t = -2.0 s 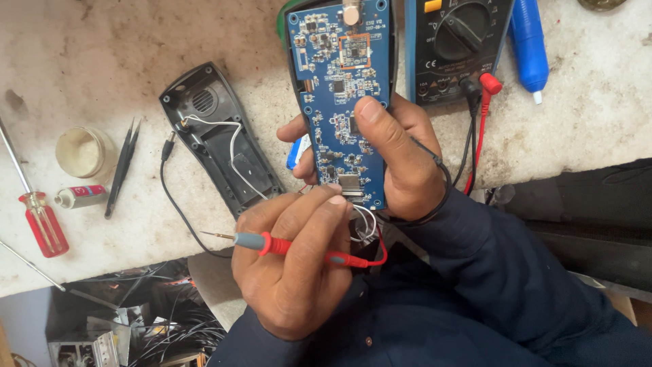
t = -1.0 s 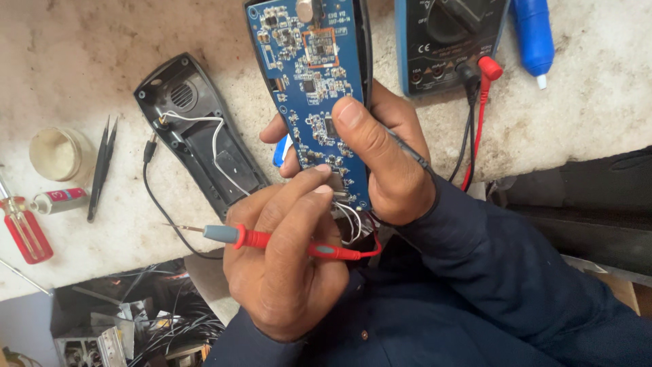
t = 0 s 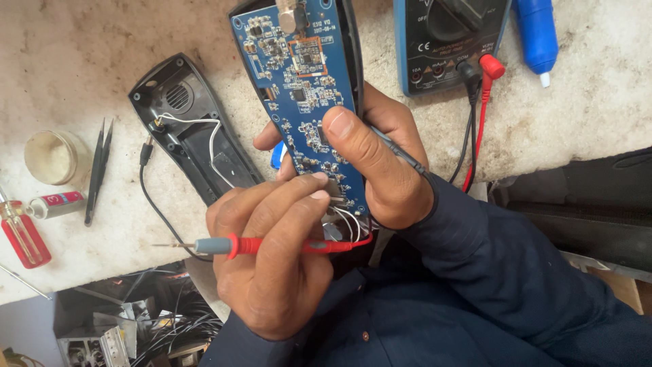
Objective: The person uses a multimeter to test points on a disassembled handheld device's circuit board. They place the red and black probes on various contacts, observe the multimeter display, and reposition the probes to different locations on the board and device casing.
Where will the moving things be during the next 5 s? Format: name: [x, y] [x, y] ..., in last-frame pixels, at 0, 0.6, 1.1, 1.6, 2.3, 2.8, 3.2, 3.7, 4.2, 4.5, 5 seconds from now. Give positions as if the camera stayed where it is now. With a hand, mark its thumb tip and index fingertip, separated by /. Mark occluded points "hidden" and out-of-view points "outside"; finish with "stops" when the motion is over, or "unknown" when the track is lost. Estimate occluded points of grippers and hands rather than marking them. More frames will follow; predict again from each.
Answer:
black handheld meter with blue circuit board: [306, 97] [314, 92] [317, 85] [319, 82] [317, 83] [320, 80] [326, 77] [327, 74] stops
red multimeter probe: [257, 246] [277, 249] [258, 263] [283, 282] [306, 276] [295, 302] [359, 320] [358, 305] [360, 297] stops
black multimeter probe: [389, 143] [406, 144] [412, 139] [415, 137] [409, 138] [411, 132] [422, 131] [425, 130] stops
left hand: [306, 223]/[317, 196] [328, 204]/[332, 193] [317, 209]/[311, 207] [329, 238]/[327, 230] [367, 234]/[356, 230] [351, 327]/[325, 276] [382, 289]/[368, 261] [381, 247]/[363, 242] [370, 237]/[360, 235] stops
right hand: [342, 114]/[291, 109] [346, 105]/[293, 107] [349, 95]/[291, 103] [356, 86]/[291, 103] [351, 92]/[290, 100] [346, 96]/[286, 89] [355, 90]/[295, 77] [357, 85]/[297, 68] [356, 81]/[298, 68] [358, 82]/[299, 69] [358, 82]/[297, 74]

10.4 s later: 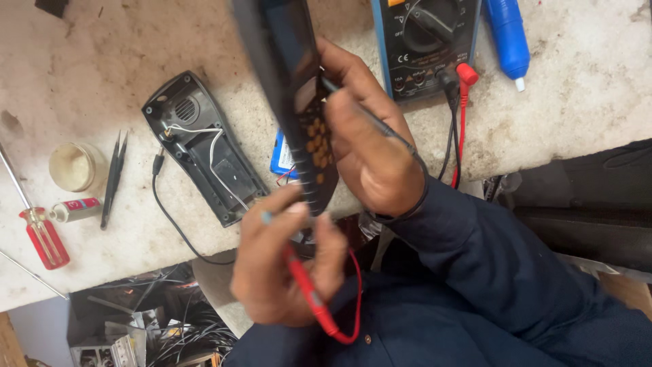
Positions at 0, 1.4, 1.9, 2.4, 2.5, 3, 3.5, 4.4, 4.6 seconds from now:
black handheld meter with blue circuit board: [297, 87] [309, 70] [369, 80] [379, 71] [381, 71] [359, 71] [339, 72] stops
red multimeter probe: [300, 274] [279, 294] [337, 301] [375, 282] [375, 281] [361, 277] [324, 282] stops
black multimeter probe: [365, 113] [383, 100] [334, 92] [339, 82] [339, 82] [332, 75] [407, 99] [402, 100] [401, 100]
left hand: [326, 211]/[296, 202] [307, 229]/[275, 220] [388, 253]/[351, 244] [401, 223]/[384, 217] [402, 223]/[385, 217] [389, 216]/[361, 214] [356, 215]/[318, 208] [349, 211]/[314, 204] [348, 208]/[313, 204]
right hand: [348, 106]/[311, 57] [332, 81]/[312, 75] [369, 85]/[306, 68] [379, 70]/[317, 59] [380, 71]/[315, 57] [388, 53]/[332, 65] [369, 55]/[330, 92] [364, 59]/[330, 95] [364, 59]/[328, 94]

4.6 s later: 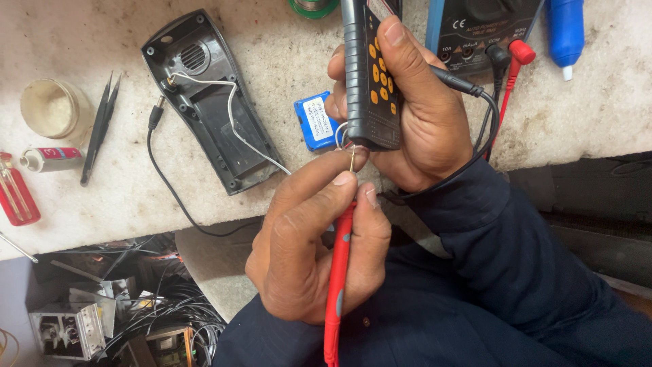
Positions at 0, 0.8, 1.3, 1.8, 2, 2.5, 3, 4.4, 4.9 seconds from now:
red multimeter probe: [340, 260] [360, 267] [364, 267] [365, 268] [362, 268] [351, 265] stops
left hand: [373, 186]/[341, 176] [396, 195]/[368, 187] [400, 196]/[372, 189] [400, 196]/[373, 188] [393, 193]/[367, 188] [377, 196]/[356, 188] stops
right hand: [405, 23]/[357, 59] [413, 24]/[369, 71] [416, 24]/[372, 69] [418, 26]/[375, 68] [415, 24]/[369, 65] [401, 32]/[361, 67] [397, 37]/[350, 41] [401, 37]/[361, 60] [402, 39]/[362, 63]

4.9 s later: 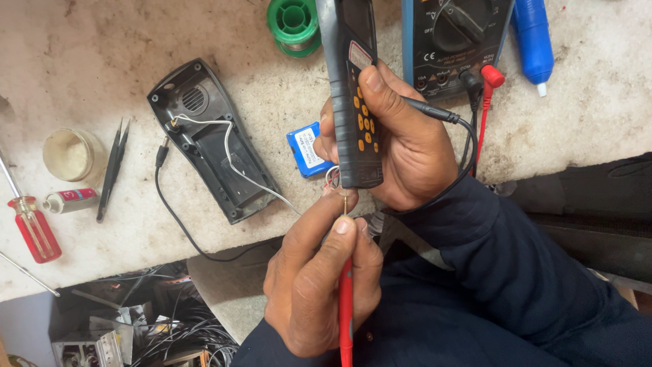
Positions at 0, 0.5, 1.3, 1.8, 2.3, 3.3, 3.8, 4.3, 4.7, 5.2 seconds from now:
black handheld meter with blue circuit board: [350, 65] [350, 66] [350, 67] [351, 67] [352, 67] [352, 67] [346, 71] [306, 106] [299, 107] [297, 107]
red multimeter probe: [345, 287] [346, 289] [345, 289] [345, 288] [346, 288] [345, 289] [341, 294] [247, 273] [250, 259] [247, 253]
black multimeter probe: [414, 104] [414, 104] [413, 104] [414, 105] [416, 105] [416, 105] [413, 110] [380, 148] [373, 147] [387, 146]
left hand: [369, 220]/[345, 217] [369, 220]/[344, 216] [369, 219]/[344, 219] [368, 218]/[344, 217] [368, 218]/[344, 217] [367, 217]/[346, 218] [363, 237]/[337, 235] [288, 206]/[246, 187] [298, 200]/[256, 180] [297, 197]/[255, 173]
right hand: [381, 71]/[346, 94] [381, 71]/[342, 84] [381, 71]/[343, 86] [380, 72]/[343, 85] [381, 71]/[344, 91] [381, 72]/[341, 86] [371, 81]/[333, 72] [325, 131]/[325, 96] [315, 143]/[319, 103] [340, 140]/[315, 105]

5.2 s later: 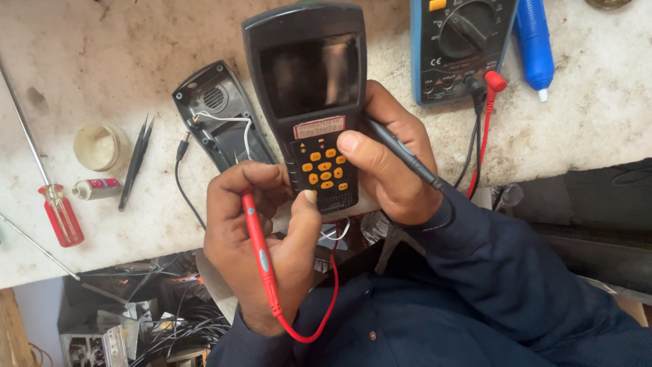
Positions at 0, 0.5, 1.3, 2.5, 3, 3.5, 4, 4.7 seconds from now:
black handheld meter with blue circuit board: [311, 108] [312, 109] [314, 109] [320, 97] [322, 87] [317, 71] [310, 84] [316, 94]
red multimeter probe: [259, 245] [260, 245] [264, 248] [290, 202] [294, 188] [285, 179] [278, 191] [281, 198]
black multimeter probe: [395, 147] [396, 147] [396, 148] [397, 131] [395, 116] [394, 94] [397, 115] [392, 130]
left hand: [307, 194]/[269, 169] [306, 194]/[271, 169] [308, 193]/[273, 167] [321, 164]/[296, 136] [322, 150]/[298, 125] [313, 137]/[289, 109] [311, 151]/[285, 125] [313, 159]/[287, 134]
right hand: [351, 140]/[328, 107] [353, 142]/[330, 108] [353, 141]/[331, 110] [352, 113]/[325, 74] [353, 99]/[326, 64] [358, 84]/[341, 28] [348, 106]/[336, 52] [334, 120]/[330, 77]

